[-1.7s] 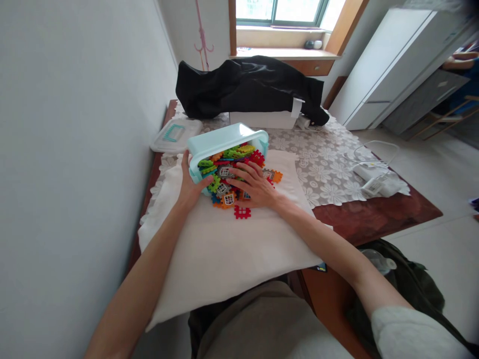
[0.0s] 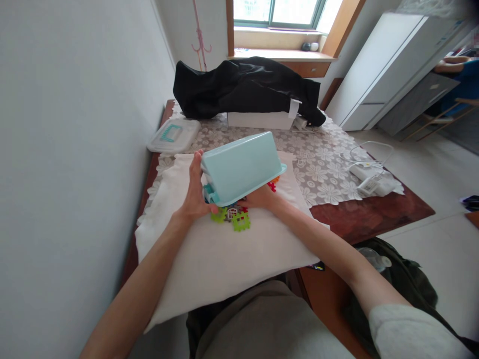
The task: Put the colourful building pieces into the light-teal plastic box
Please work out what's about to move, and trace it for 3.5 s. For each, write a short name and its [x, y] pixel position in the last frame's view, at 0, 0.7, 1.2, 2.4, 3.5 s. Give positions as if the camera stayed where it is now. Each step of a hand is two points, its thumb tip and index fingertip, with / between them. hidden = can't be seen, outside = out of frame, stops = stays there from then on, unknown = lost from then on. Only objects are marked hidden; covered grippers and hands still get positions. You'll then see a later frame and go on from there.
light-teal plastic box: hidden [241, 167] [240, 170] [236, 165] [218, 152]
right hand: [231, 202]/[236, 193] [231, 217]/[223, 201] [229, 241]/[217, 210] [254, 218]/[246, 211] [253, 209]/[253, 180]

